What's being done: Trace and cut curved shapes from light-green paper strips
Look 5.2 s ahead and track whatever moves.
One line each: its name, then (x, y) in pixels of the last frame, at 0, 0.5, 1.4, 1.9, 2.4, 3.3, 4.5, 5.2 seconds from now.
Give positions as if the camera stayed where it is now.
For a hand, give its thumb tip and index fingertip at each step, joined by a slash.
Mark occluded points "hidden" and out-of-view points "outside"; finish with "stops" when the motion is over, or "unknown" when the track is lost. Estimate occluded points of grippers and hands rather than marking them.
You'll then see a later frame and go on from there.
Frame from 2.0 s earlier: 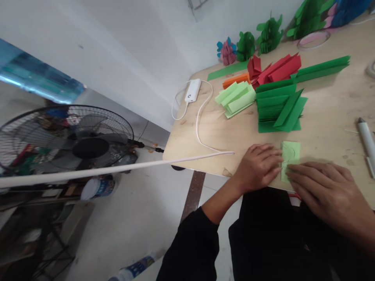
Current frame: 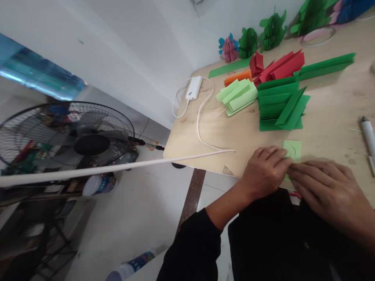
light-green paper strip with traced curves: (292, 158) (293, 161) (293, 161) (292, 161) (292, 161) (293, 166) stops
right hand: (296, 183)/(285, 175) (302, 169)/(298, 157) (301, 168)/(296, 155) (300, 168)/(295, 155) (300, 168)/(295, 155) (289, 147)/(287, 139) (288, 146)/(285, 141) (291, 144)/(293, 143)

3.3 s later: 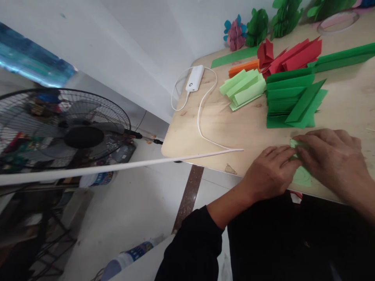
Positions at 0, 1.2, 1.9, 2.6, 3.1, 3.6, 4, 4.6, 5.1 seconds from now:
left hand: (292, 170)/(299, 161) (294, 170)/(299, 163) (293, 171)/(298, 164) (293, 170)/(299, 162) (314, 191)/(300, 162) (303, 184)/(298, 164) (298, 182)/(298, 164) (296, 181)/(297, 165) (295, 180)/(297, 165)

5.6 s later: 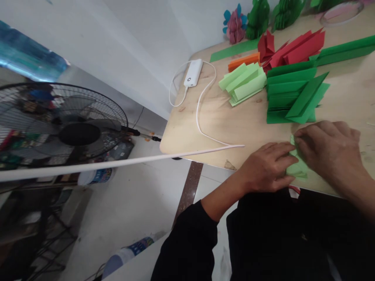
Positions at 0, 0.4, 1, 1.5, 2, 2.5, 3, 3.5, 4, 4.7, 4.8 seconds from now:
left hand: (294, 176)/(295, 161) (293, 175)/(296, 161) (297, 177)/(297, 161) (291, 168)/(296, 159) (289, 168)/(295, 159) (288, 168)/(294, 160) (289, 168)/(295, 161) (288, 167)/(294, 160) (289, 169)/(291, 161) (293, 187)/(293, 163) (294, 194)/(293, 165)
right hand: (297, 137)/(298, 138) (297, 137)/(299, 137) (298, 138)/(299, 137) (298, 138)/(299, 138) (297, 138)/(299, 137) (301, 142)/(299, 137) (308, 153)/(292, 138) (309, 156)/(294, 141) (310, 154)/(296, 141) stops

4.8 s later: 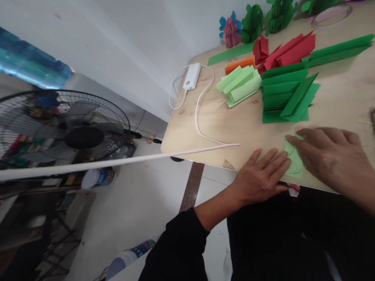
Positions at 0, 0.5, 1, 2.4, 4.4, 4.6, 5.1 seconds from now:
white pen: hidden hidden hidden outside (331, 153) (330, 156) (326, 156)
left hand: (290, 191)/(289, 163) (283, 198)/(286, 174) (282, 160)/(287, 151) (287, 168)/(289, 153) (288, 169)/(285, 155) (288, 169)/(285, 156) (287, 169)/(283, 158)
right hand: (301, 152)/(289, 140) (302, 152)/(289, 140) (302, 152)/(290, 140) (301, 152)/(288, 140) (322, 156)/(319, 155) (318, 151)/(319, 157) (314, 152)/(309, 156)

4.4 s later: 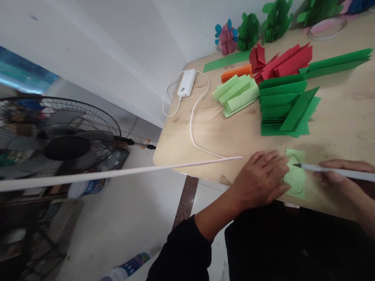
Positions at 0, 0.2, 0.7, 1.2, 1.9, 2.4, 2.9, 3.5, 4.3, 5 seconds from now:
white pen: (335, 172) (335, 176) (331, 176) (327, 177) (324, 178) (324, 179) (325, 180) (328, 180) (331, 179) (334, 179)
right hand: (328, 177)/(323, 174) (323, 173)/(322, 176) (320, 175)/(313, 175) (311, 176)/(308, 175) (308, 177)/(305, 174) (316, 181)/(301, 174) (309, 179)/(305, 175) (314, 179)/(313, 175) (317, 178)/(315, 176) (321, 178)/(314, 177)

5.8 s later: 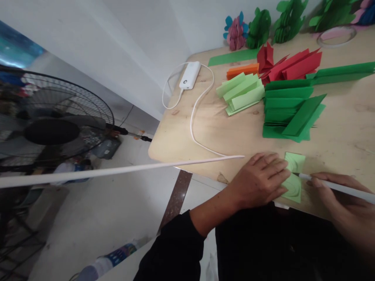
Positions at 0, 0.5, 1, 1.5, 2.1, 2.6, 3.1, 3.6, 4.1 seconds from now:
white pen: (335, 187) (337, 187) (337, 187) (338, 187) (349, 183) (347, 183) (344, 184) (342, 184) (332, 183)
right hand: (315, 181)/(314, 181) (313, 180)/(314, 182) (315, 181)/(315, 182) (316, 181)/(315, 181) (336, 183)/(332, 182) unknown

